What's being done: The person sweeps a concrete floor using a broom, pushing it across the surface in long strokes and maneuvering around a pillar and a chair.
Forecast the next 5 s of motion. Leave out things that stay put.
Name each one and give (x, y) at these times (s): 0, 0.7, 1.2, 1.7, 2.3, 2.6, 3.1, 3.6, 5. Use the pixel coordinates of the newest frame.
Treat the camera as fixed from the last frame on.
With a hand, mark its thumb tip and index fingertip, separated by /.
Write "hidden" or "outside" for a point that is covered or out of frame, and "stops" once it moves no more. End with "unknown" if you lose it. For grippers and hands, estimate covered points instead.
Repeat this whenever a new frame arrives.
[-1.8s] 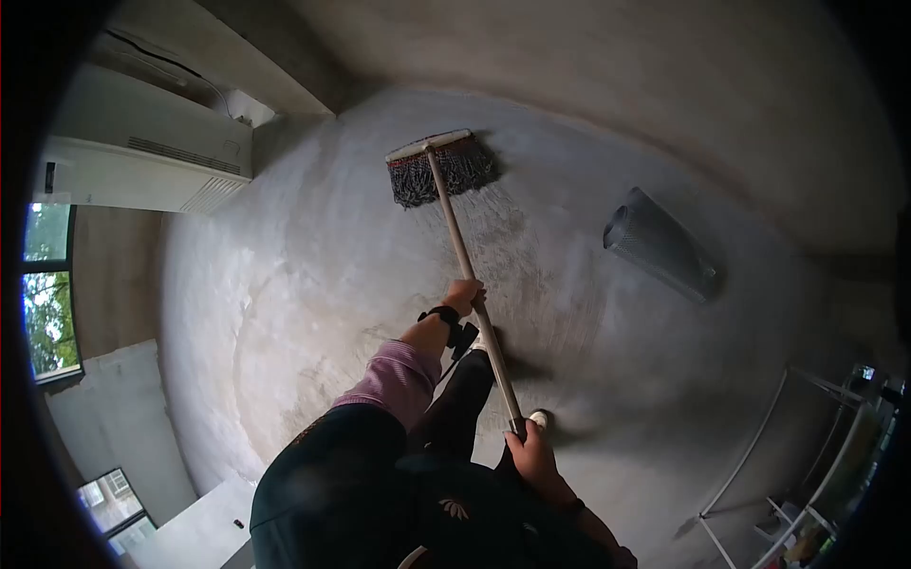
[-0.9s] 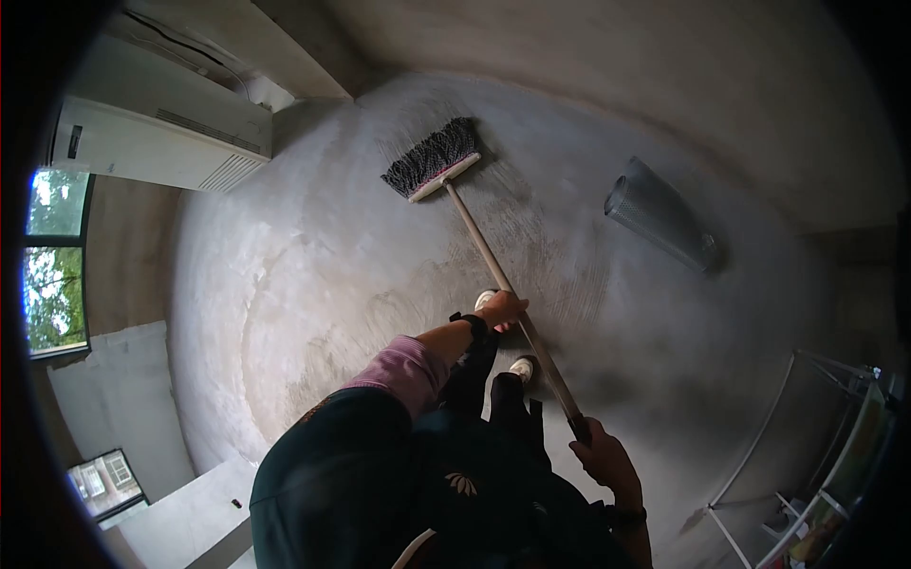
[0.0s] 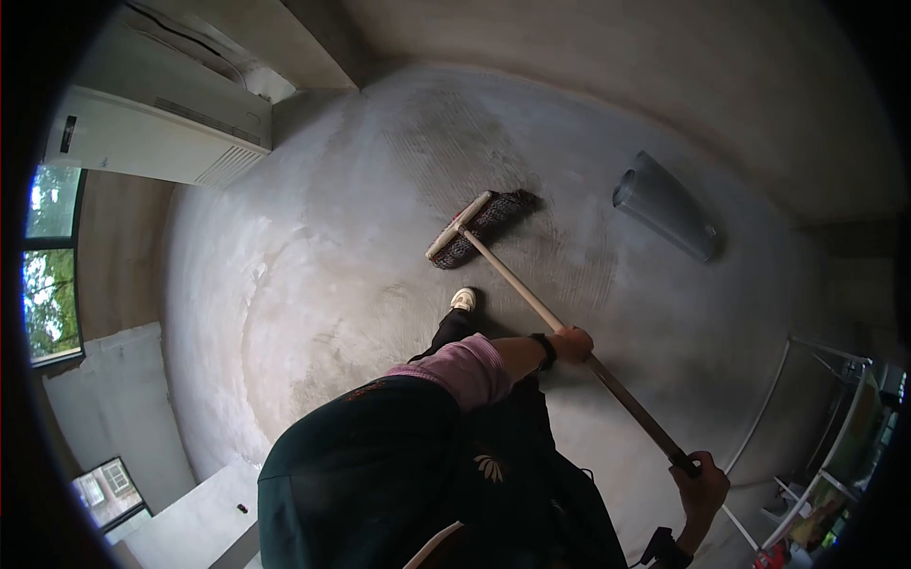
wooden-handled string mop: (520, 287) (339, 212) (409, 299) (530, 411) (342, 321) (270, 296) (245, 305) (316, 394) (212, 373)
left hand: (579, 362)/(578, 358) (375, 242)/(378, 240) (466, 345)/(464, 333) (583, 444)/(581, 436) (410, 353)/(415, 347) (321, 320)/(326, 316) (296, 328)/(299, 321) (386, 425)/(388, 413) (257, 388)/(258, 382)
right hand: (675, 476)/(694, 467) (449, 300)/(461, 287) (555, 456)/(564, 439) (672, 549)/(683, 546) (472, 444)/(489, 434) (356, 370)/(366, 359) (308, 382)/(314, 369) (414, 539)/(418, 528) (252, 440)/(252, 432)

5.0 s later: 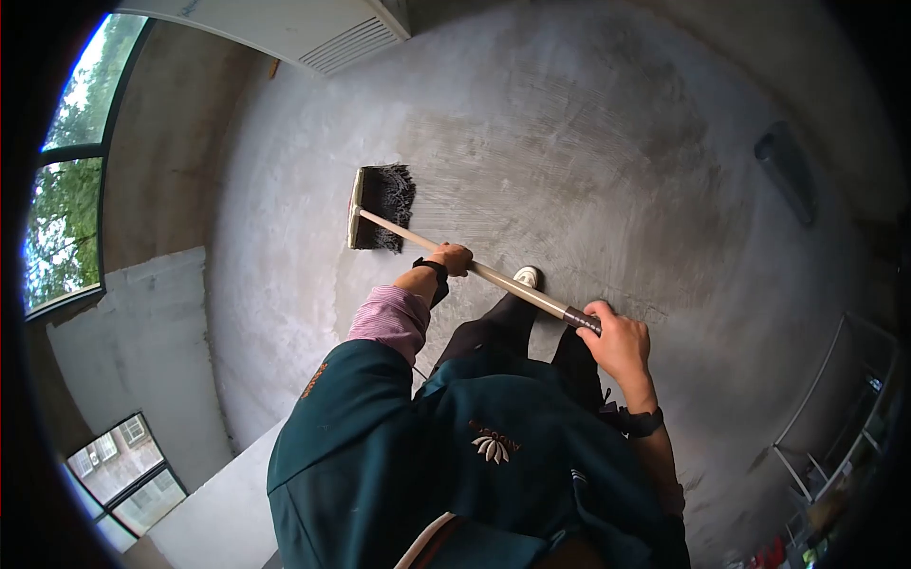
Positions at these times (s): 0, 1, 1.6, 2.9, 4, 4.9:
wooden-handled string mop: (417, 239) (583, 408) (566, 447) (362, 377) (425, 476) (300, 428)
left hand: (465, 275)/(465, 266) (612, 435)/(612, 420) (612, 455)/(610, 446) (422, 391)/(423, 381) (490, 481)/(490, 474) (347, 427)/(348, 421)
right hand: (586, 331)/(596, 314) (668, 552)/(681, 540) outside (465, 504)/(467, 493) outside (375, 504)/(369, 494)

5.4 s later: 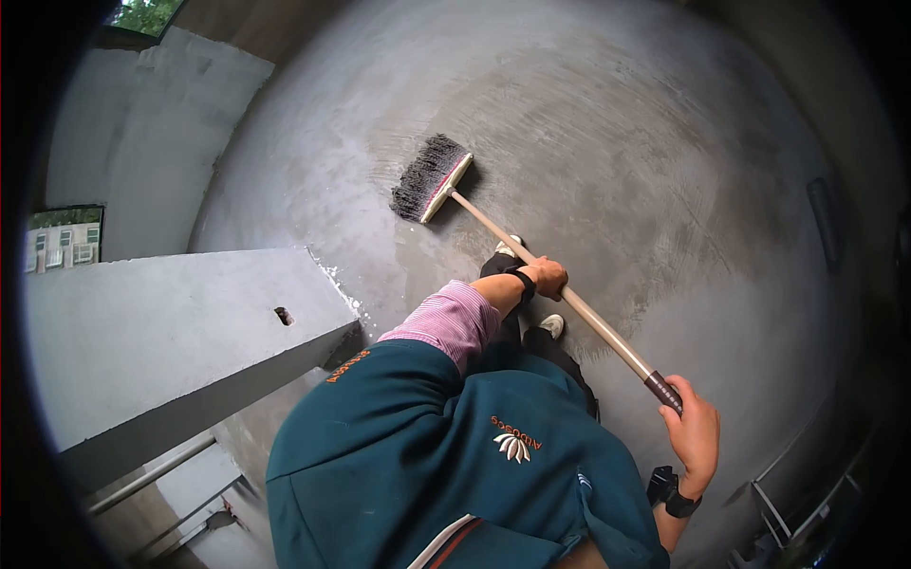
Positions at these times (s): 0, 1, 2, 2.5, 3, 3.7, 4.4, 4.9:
wooden-handled string mop: (504, 238) (469, 306) (368, 322) (483, 447) (492, 475) (372, 400) (484, 498) (489, 525)
left hand: (556, 299)/(557, 288) (533, 346)/(536, 339) (414, 343)/(413, 336) (527, 463)/(527, 452) (545, 495)/(543, 488) (420, 416)/(422, 409) (528, 504)/(529, 497) (537, 528)/(537, 523)
right hand: (668, 409)/(677, 382) (631, 461)/(643, 443) (475, 448)/(481, 432) outside outside (467, 521)/(474, 513) outside outside

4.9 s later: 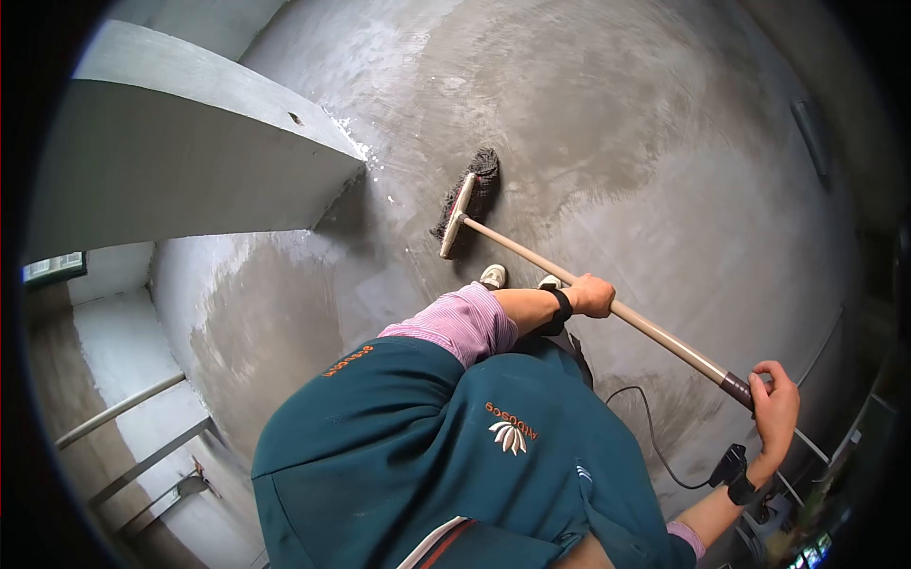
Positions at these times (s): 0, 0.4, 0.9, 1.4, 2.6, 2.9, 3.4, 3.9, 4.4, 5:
wooden-handled string mop: (544, 265) (425, 236) (437, 276) (572, 343) (762, 354) (793, 380) (778, 371) (698, 345) (749, 342) (817, 365)
left hand: (603, 308)/(600, 306) (473, 265)/(472, 260) (463, 296)/(461, 286) (573, 345)/(568, 334) (747, 366)/(741, 358) (783, 400)/(780, 392) (770, 379)/(766, 374) (673, 355)/(670, 346) (719, 346)/(716, 339) (797, 389)/(796, 384)
right hand: (757, 376)/(762, 371) (581, 310)/(593, 300) (588, 368)/(593, 357) (696, 435)/(705, 423) (826, 422)/(830, 411) (845, 456)/(851, 444) (845, 435)/(850, 421) (790, 403)/(794, 392) (821, 399)/(826, 387) (845, 454)/(850, 443)

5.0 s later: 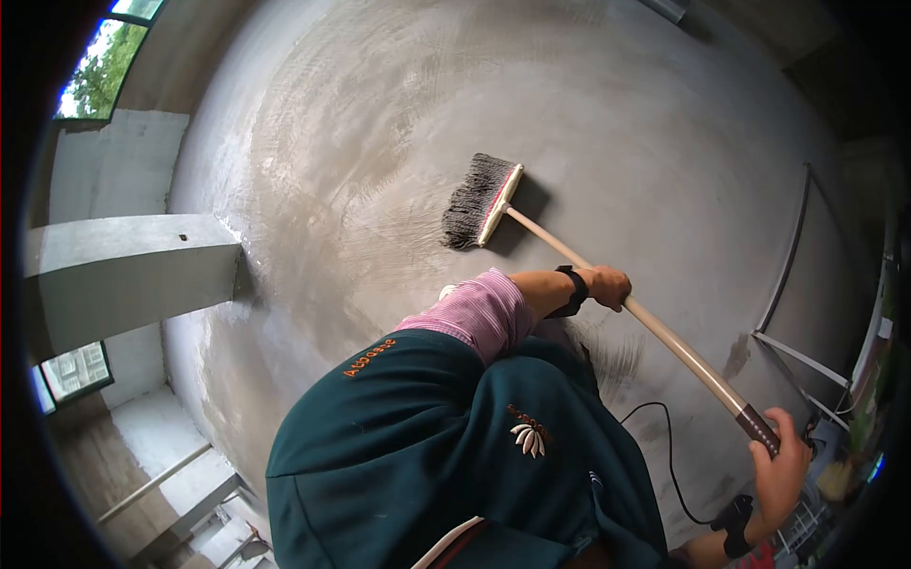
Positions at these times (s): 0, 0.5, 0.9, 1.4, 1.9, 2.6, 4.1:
wooden-handled string mop: (572, 256) (592, 230) (471, 178) (357, 168) (469, 146) (722, 204) (449, 51)
left hand: (617, 310)/(616, 300) (634, 285)/(631, 276) (518, 227)/(517, 223) (390, 216)/(391, 208) (486, 203)/(483, 195) (724, 277)/(720, 268) (478, 112)/(481, 108)
right hand: (757, 450)/(772, 417) (784, 425)/(801, 386) (674, 282)/(679, 248) (505, 210)/(508, 195) (650, 205)/(652, 184) (848, 399)/(856, 366) (609, 85)/(609, 65)

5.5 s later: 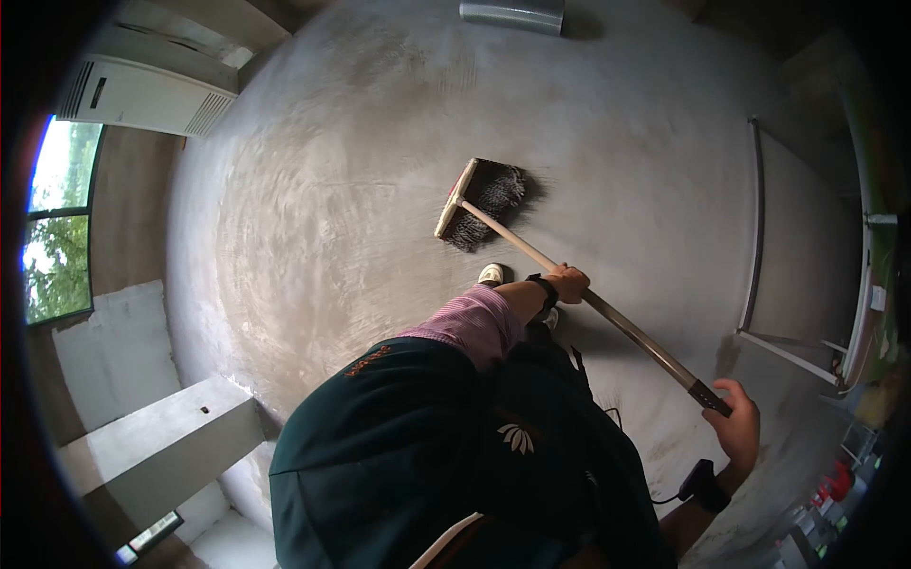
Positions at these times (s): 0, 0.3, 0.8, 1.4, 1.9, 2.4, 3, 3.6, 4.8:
wooden-handled string mop: (530, 250) (437, 221) (368, 196) (571, 204) (702, 236) (590, 149) (429, 87) (529, 74) (610, 57)
left hand: (574, 298)/(578, 292) (486, 264)/(487, 255) (412, 232)/(411, 225) (600, 262)/(596, 249) (719, 310)/(716, 304) (624, 217)/(625, 213) (456, 139)/(460, 137) (560, 135)/(561, 132) (648, 123)/(647, 122)
right hand: (710, 415)/(721, 388) (611, 329)/(616, 305) (517, 262)/(519, 241) (745, 337)/(752, 313) (814, 430)/(823, 403) (768, 299)/(772, 275) (593, 121)/(592, 106) (718, 125)/(715, 108) (781, 153)/(779, 139)

